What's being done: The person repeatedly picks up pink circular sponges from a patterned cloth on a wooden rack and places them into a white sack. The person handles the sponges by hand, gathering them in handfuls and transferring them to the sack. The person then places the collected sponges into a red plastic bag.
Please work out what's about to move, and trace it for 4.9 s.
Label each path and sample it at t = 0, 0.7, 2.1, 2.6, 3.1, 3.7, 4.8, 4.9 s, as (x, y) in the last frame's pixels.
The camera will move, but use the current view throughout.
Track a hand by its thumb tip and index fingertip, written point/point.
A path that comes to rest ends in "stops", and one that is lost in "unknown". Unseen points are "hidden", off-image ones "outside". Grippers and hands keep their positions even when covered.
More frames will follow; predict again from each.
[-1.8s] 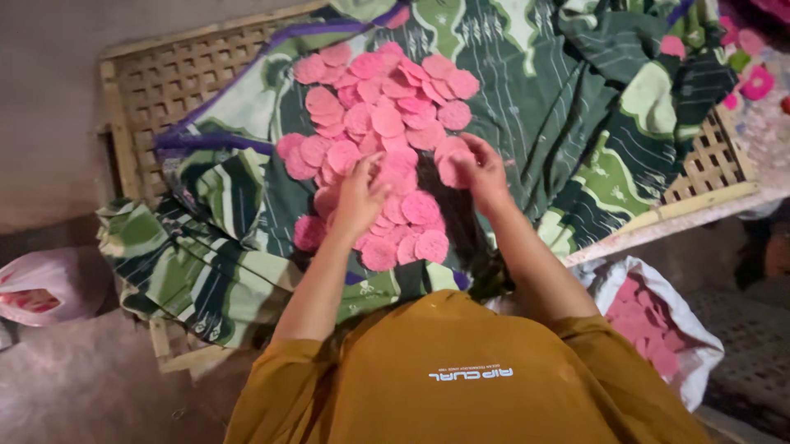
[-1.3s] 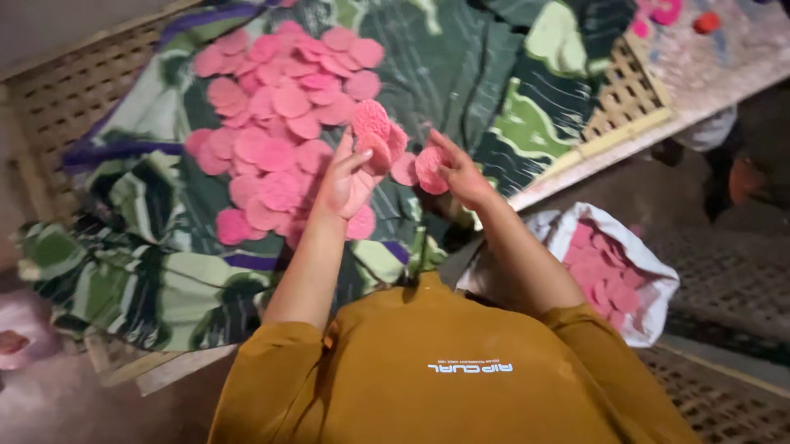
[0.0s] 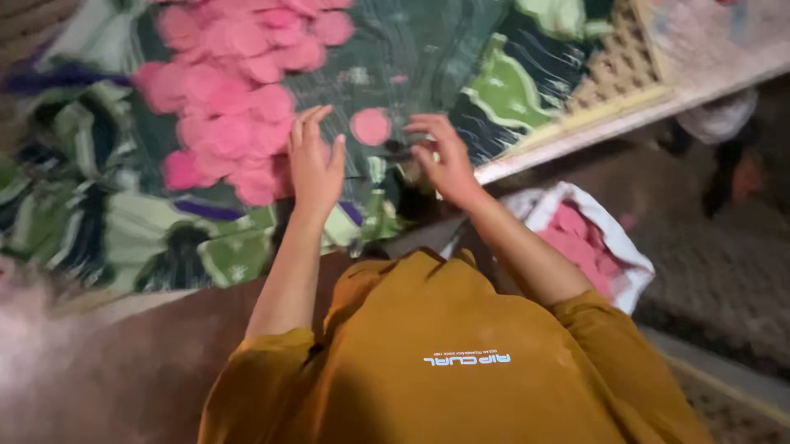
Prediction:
handful of pink round sponges: hidden (313, 138) (471, 126) (584, 228) hidden hidden hidden hidden
handful of pink round sponges: hidden (244, 136) (297, 117) (506, 214) hidden hidden hidden hidden
pink round sponge: hidden hidden (492, 89) (553, 110) (553, 110) (512, 40) hidden hidden
handful of pink round sponges: hidden hidden hidden hidden hidden hidden (390, 110) (372, 108)
left hand: (341, 144)/(330, 112) (267, 159)/(247, 114) (294, 101)/(283, 92) (515, 187)/(518, 195) (538, 225)/(536, 213) (397, 134)/(397, 103) (300, 85)/(299, 59) (290, 88)/(290, 63)
right hand: (424, 151)/(418, 129) (310, 143)/(319, 116) (484, 128)/(474, 110) (602, 218)/(598, 209) (588, 250)/(576, 249) (502, 64)/(507, 50) (395, 111)/(391, 97) (378, 106)/(375, 91)

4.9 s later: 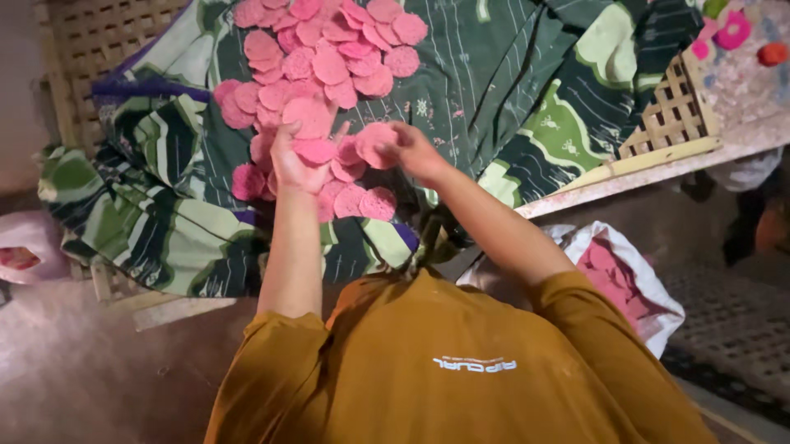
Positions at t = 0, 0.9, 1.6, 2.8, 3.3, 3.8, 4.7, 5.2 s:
handful of pink round sponges: (377, 144) (570, 244) hidden hidden hidden hidden hidden hidden
handful of pink round sponges: hidden hidden hidden (320, 148) (418, 149) (562, 286) hidden hidden
handful of pink round sponges: hidden hidden hidden (286, 174) (281, 154) (511, 271) hidden hidden
left hand: (297, 124)/(298, 100) (556, 218)/(563, 203) (498, 202)/(504, 179) (299, 190)/(283, 151) (310, 158)/(299, 135) (524, 254)/(529, 260) (279, 181)/(253, 158) (260, 214)/(239, 178)
right hand: (383, 143)/(381, 128) (583, 245)/(564, 230) (641, 227)/(648, 216) (329, 160)/(324, 139) (430, 144)/(417, 137) (573, 280)/(568, 274) (350, 196)/(333, 166) (316, 195)/(320, 184)

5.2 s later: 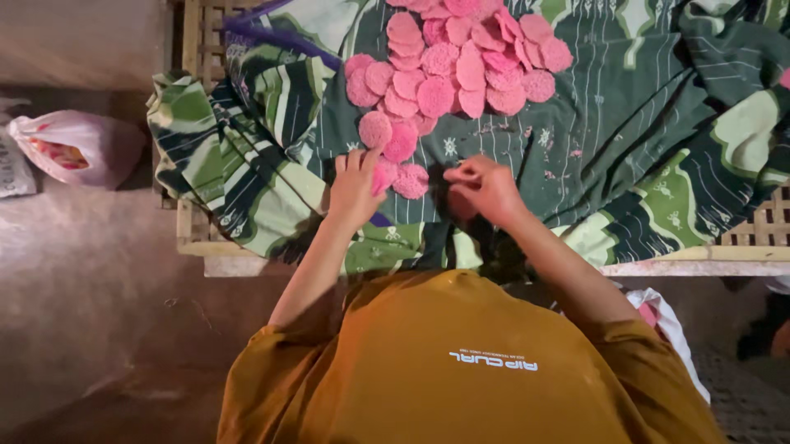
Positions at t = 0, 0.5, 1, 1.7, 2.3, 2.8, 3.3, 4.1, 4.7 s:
handful of pink round sponges: (459, 176) (469, 181) (637, 290) hidden hidden hidden hidden hidden hidden
handful of pink round sponges: (383, 176) (426, 182) (589, 265) hidden hidden hidden hidden hidden hidden
handful of pink round sponges: hidden hidden hidden hidden hidden (499, 113) (609, 212) hidden hidden
handful of pink round sponges: hidden hidden hidden hidden hidden (458, 102) (554, 165) (607, 307) hidden
left hand: (382, 188)/(378, 146) (425, 205)/(433, 161) (589, 255)/(602, 245) (626, 272)/(629, 259) (460, 141)/(459, 102) (460, 131)/(469, 117) (537, 154)/(555, 152) (605, 299)/(610, 305) (453, 82)/(455, 65)
right hand: (449, 186)/(458, 176) (466, 182)/(469, 171) (631, 298)/(633, 284) (670, 323)/(669, 308) (510, 137)/(517, 95) (508, 122)/(516, 93) (637, 215)/(613, 195) (645, 367)/(648, 369) (517, 110)/(536, 61)

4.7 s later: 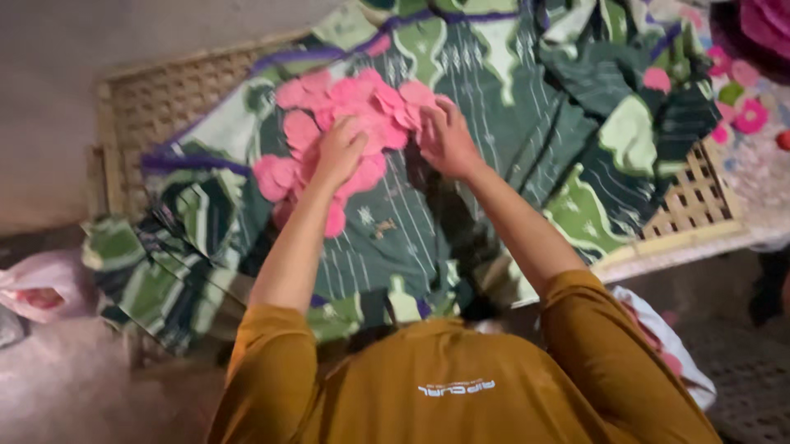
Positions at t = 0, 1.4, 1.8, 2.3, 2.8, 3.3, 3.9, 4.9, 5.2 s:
handful of pink round sponges: (417, 113) (533, 234) (556, 336) hidden hidden hidden hidden hidden hidden
handful of pink round sponges: (360, 130) (445, 168) (534, 323) hidden hidden hidden hidden hidden hidden
handful of pink round sponges: hidden hidden hidden hidden hidden (378, 119) (454, 125) hidden hidden
handful of pink round sponges: hidden hidden hidden hidden hidden (354, 117) (400, 117) hidden hidden
pink round sponge: hidden hidden hidden hidden hidden hidden (433, 114) (418, 96) (418, 96)
left hand: (365, 140)/(364, 125) (438, 162)/(452, 143) (542, 317)/(542, 318) (545, 320)/(541, 307) (384, 158)/(379, 136) (354, 135)/(364, 108) (394, 116)/(395, 104) (494, 247)/(497, 230) (317, 169)/(305, 147)
right hand: (427, 150)/(427, 107) (557, 238)/(536, 231) (563, 339)/(560, 328) (582, 355)/(573, 352) (463, 170)/(469, 147) (385, 131)/(386, 105) (462, 137)/(461, 110) (639, 327)/(660, 324) (502, 159)/(506, 142)

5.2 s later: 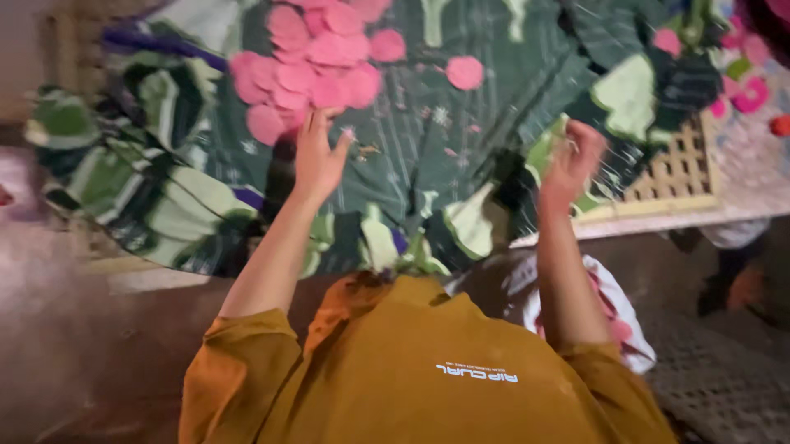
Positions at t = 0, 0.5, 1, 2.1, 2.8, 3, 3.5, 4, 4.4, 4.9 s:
handful of pink round sponges: hidden (345, 102) (394, 22) (428, 44) (596, 333) (582, 344) hidden hidden hidden hidden
handful of pink round sponges: hidden (288, 112) (358, 102) (352, 114) (534, 285) (534, 305) (518, 215) (307, 114) (302, 77) hidden
handful of pink round sponges: hidden hidden hidden hidden hidden hidden hidden (353, 25) (358, 38) (385, 82)
left hand: (355, 139)/(345, 112) (287, 123)/(289, 102) (362, 107)/(360, 85) (331, 107)/(343, 91) (532, 268)/(545, 273) (537, 286)/(545, 293) (514, 205)/(517, 195) (309, 121)/(299, 95) (305, 78)/(292, 57) (366, 86)/(371, 76)
right hand: (554, 157)/(563, 140) (364, 97)/(377, 74) (395, 5)/outside (454, 42)/(432, 21) (608, 332)/(606, 315) (594, 347)/(593, 341) (626, 253)/(652, 243) (369, 58)/(348, 16) (365, 65)/(362, 29) (405, 92)/(398, 59)

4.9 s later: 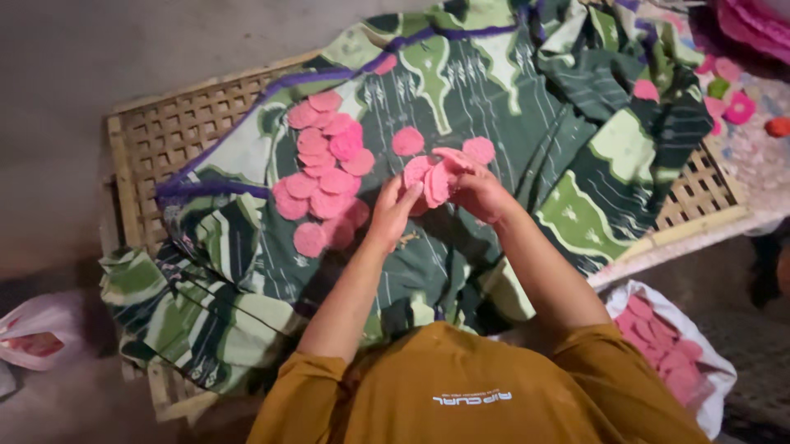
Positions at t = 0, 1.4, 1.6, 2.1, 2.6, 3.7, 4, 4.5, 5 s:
handful of pink round sponges: (432, 178) (603, 356) hidden hidden hidden hidden hidden hidden hidden
pink round sponge: hidden hidden hidden (567, 253) (409, 205) stops
handful of pink round sponges: hidden hidden hidden hidden (322, 102) (298, 117) (310, 149) (323, 184) (323, 184)
pink round sponge: (385, 64) (385, 64) (385, 64) (385, 64) (385, 64) (385, 64) (385, 64) (347, 40) (294, 145)
left hand: (415, 185)/(415, 174) (571, 344)/(559, 329) (558, 347)/(556, 341) (520, 300)/(525, 286) (333, 241)/(323, 224) (309, 153)/(280, 135) (321, 174)/(299, 152) (304, 206)/(284, 179) (315, 239)/(280, 204)
right hand: (455, 184)/(440, 155) (629, 364)/(627, 345) (646, 365)/(651, 346) (610, 272)/(606, 243) (404, 149)/(382, 125) (294, 100)/(283, 75) (329, 148)/(312, 133) (342, 55)/(361, 27) (324, 174)/(304, 136)

